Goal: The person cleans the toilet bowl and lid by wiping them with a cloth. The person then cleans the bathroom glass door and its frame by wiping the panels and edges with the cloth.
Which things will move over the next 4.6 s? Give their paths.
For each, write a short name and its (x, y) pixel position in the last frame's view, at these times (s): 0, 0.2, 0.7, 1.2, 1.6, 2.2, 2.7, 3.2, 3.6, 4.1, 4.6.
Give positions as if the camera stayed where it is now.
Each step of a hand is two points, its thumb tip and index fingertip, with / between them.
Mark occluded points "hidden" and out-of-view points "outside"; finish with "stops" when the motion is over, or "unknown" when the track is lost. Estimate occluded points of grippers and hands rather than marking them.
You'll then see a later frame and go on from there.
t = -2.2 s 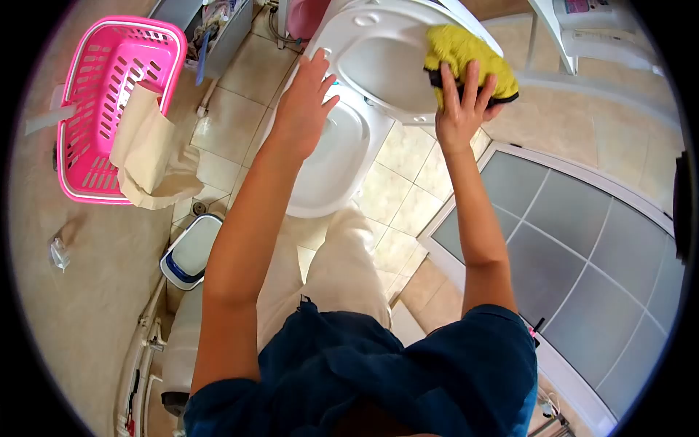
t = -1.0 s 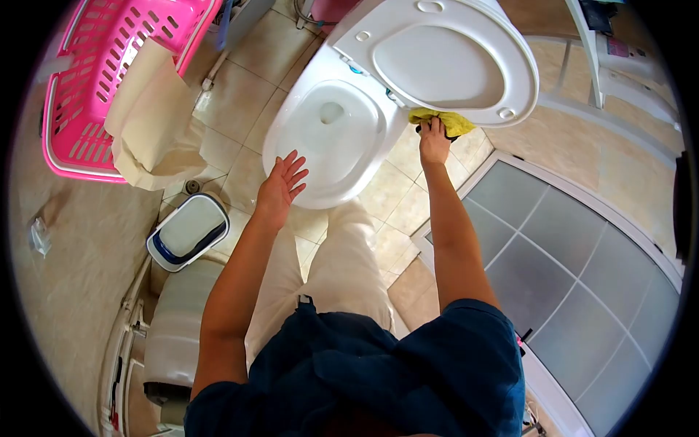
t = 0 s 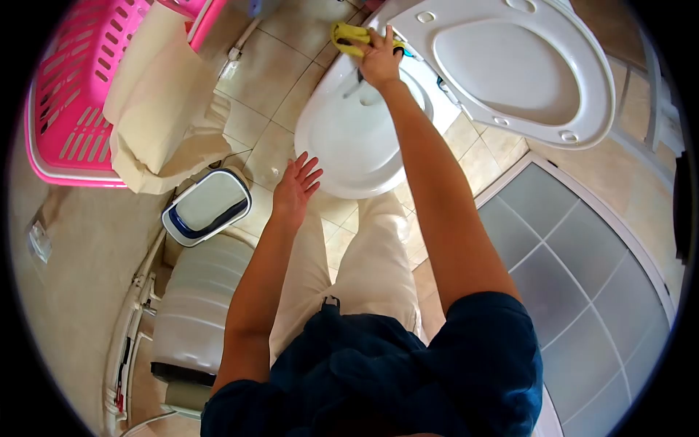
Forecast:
yellow and black cleaning cloth: (355, 39) (339, 69) (335, 180) (438, 125) (426, 148) (420, 193) (608, 192) (619, 171) (625, 145) (500, 61) (513, 60)
white toilet seat ring: (506, 70) (506, 70) (506, 70) (506, 70) (506, 70) (506, 70) (526, 77) (479, 112) (428, 137) (407, 142) (396, 138)
left hand: (290, 159)/(307, 154) (282, 156)/(297, 151) (277, 148)/(293, 143) (290, 143)/(304, 138) (309, 133)/(320, 131) (556, 82)/(579, 34) (587, 92)/(615, 55) (537, 137)/(555, 117) (448, 187)/(461, 162) (404, 203)/(396, 171) (368, 212)/(337, 176)
right hand: (354, 57)/(349, 44) (320, 94)/(310, 82) (335, 206)/(320, 199) (430, 151)/(428, 126) (408, 161)/(423, 144) (441, 198)/(434, 186) (614, 212)/(616, 198) (630, 188)/(631, 172) (630, 151)/(644, 144) (498, 86)/(485, 60) (510, 85)/(498, 55)

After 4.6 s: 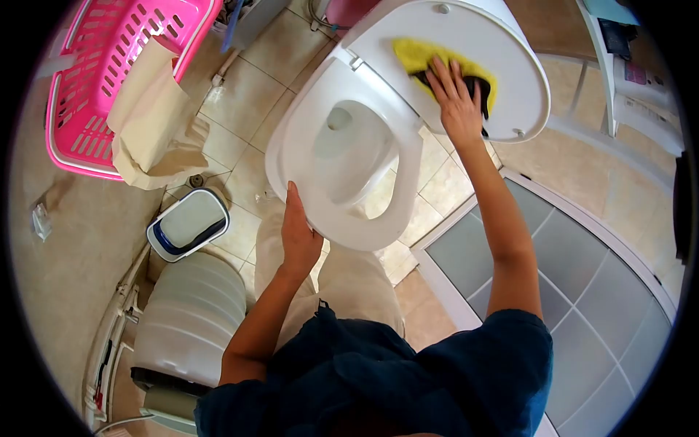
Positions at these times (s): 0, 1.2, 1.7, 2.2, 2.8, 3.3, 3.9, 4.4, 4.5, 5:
yellow and black cleaning cloth: (448, 72) (553, 91) (367, 221) (371, 93) (326, 118) (400, 85) (457, 47) (375, 38) (402, 66) (433, 54)
white toilet seat ring: (352, 155) (359, 148) (328, 224) hidden hidden hidden hidden hidden hidden hidden
white toilet lid: (448, 68) (455, 69) (365, 156) (351, 163) (350, 155) (349, 150) (352, 147) (342, 148) (345, 148) (351, 146)
left hand: (318, 217)/(288, 183) (326, 208)/(339, 191) (279, 214)/(323, 198) (295, 216)/(315, 208) (290, 217)/(309, 211) (293, 216)/(313, 210) (291, 217)/(313, 210) (290, 217)/(314, 211) (290, 217)/(315, 211) (297, 219)/(313, 210)
right hand: (447, 96)/(433, 70) (558, 115)/(563, 98) (387, 244)/(381, 229) (368, 108)/(371, 88) (327, 147)/(311, 132) (404, 107)/(404, 90) (473, 81)/(462, 55) (387, 64)/(380, 50) (414, 88)/(407, 75) (444, 70)/(440, 55)

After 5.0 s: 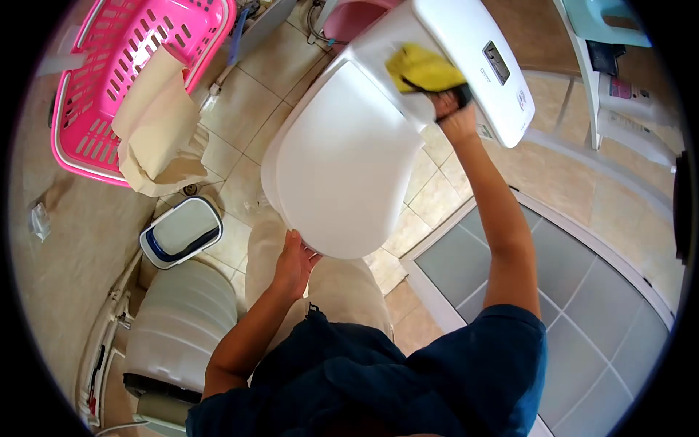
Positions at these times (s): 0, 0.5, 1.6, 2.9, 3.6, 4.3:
yellow and black cleaning cloth: (426, 74) (490, 61) (522, 89) (435, 6) (468, 126) (443, 31)
white toilet seat ring: hidden (343, 214) (382, 186) (344, 192) (327, 210) hidden
white toilet lid: (346, 162) (374, 157) (408, 152) (374, 155) (367, 157) (369, 159)
left hand: (295, 230)/(310, 222) (356, 230)/(355, 201) (414, 210)/(398, 168) (373, 229)/(368, 192) (350, 233)/(349, 205) (352, 232)/(346, 201)
right hand: (436, 90)/(432, 75) (503, 102)/(501, 76) (512, 115)/(522, 98) outside (470, 153)/(455, 131) (440, 14)/outside

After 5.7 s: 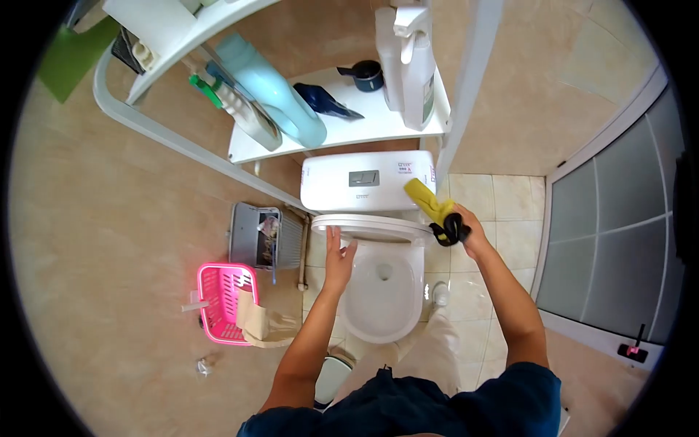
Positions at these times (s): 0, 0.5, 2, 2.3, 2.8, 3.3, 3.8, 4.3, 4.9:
yellow and black cleaning cloth: (437, 212) (425, 218) (444, 201) (435, 206) (455, 176) (428, 184) (436, 100) (463, 140) (438, 226)
white toilet seat ring: (369, 233) (367, 222) (390, 230) stops
white toilet lid: (369, 222) (369, 205) (387, 225) stops
left hand: (354, 242)/(335, 224) (354, 223)/(341, 209) (395, 186)/(388, 180) (392, 185)/(387, 180) (393, 185)/(385, 181) (390, 184)/(377, 184) (387, 187)/(379, 182) stops
right hand: (455, 206)/(441, 205) (433, 229)/(432, 216) (437, 212)/(433, 204) (429, 209)/(428, 205) (456, 182)/(449, 178) (426, 181)/(423, 177) (442, 95)/(432, 90) (472, 142)/(463, 130) (436, 237)/(437, 224)

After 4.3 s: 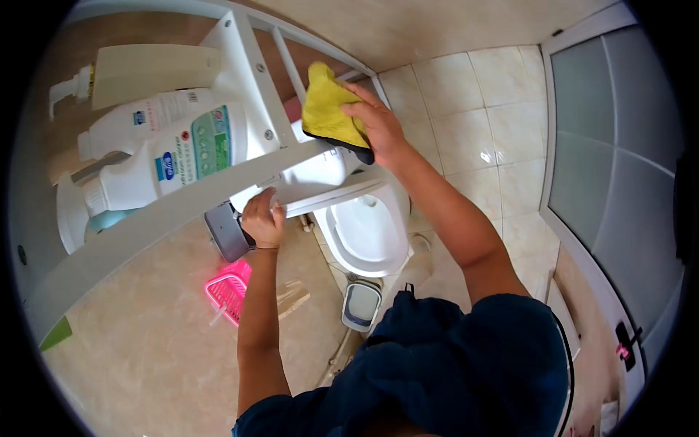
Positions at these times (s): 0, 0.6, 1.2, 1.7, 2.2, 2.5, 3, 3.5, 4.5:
yellow and black cleaning cloth: (331, 111) (381, 176) (410, 248) (533, 295) (546, 385) hidden hidden hidden hidden
left hand: (277, 202)/(272, 190) (272, 199)/(273, 189) (273, 199)/(268, 188) (276, 201)/(263, 186) (535, 386)/(553, 362) unknown
right hand: (344, 110)/(330, 88) (382, 189)/(378, 175) (410, 253)/(410, 241) (542, 295)/(552, 287) (551, 399)/(563, 382) unknown

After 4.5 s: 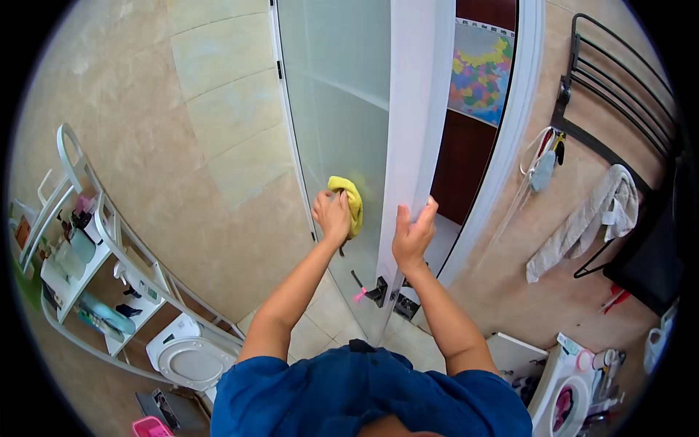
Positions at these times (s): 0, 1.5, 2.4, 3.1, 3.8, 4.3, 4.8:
yellow and black cleaning cloth: (346, 204) (370, 16) (391, 65) (326, 147) outside (295, 84) (361, 139)
frosted glass door with white frame: (344, 137) (371, 132) (365, 148) (368, 132) (390, 133) (384, 144) (391, 168)
left hand: (343, 194)/(339, 196) (381, 10)/outside (392, 61)/(400, 37) (327, 135)/(326, 129) outside (297, 72)/(288, 64) (368, 142)/(370, 122)
right hand: (399, 205)/(422, 193) (444, 195)/(434, 201) (456, 202)/(451, 191) (467, 212)/(466, 202) (462, 216)/(461, 205) (472, 224)/(477, 218) (480, 213)/(485, 208)

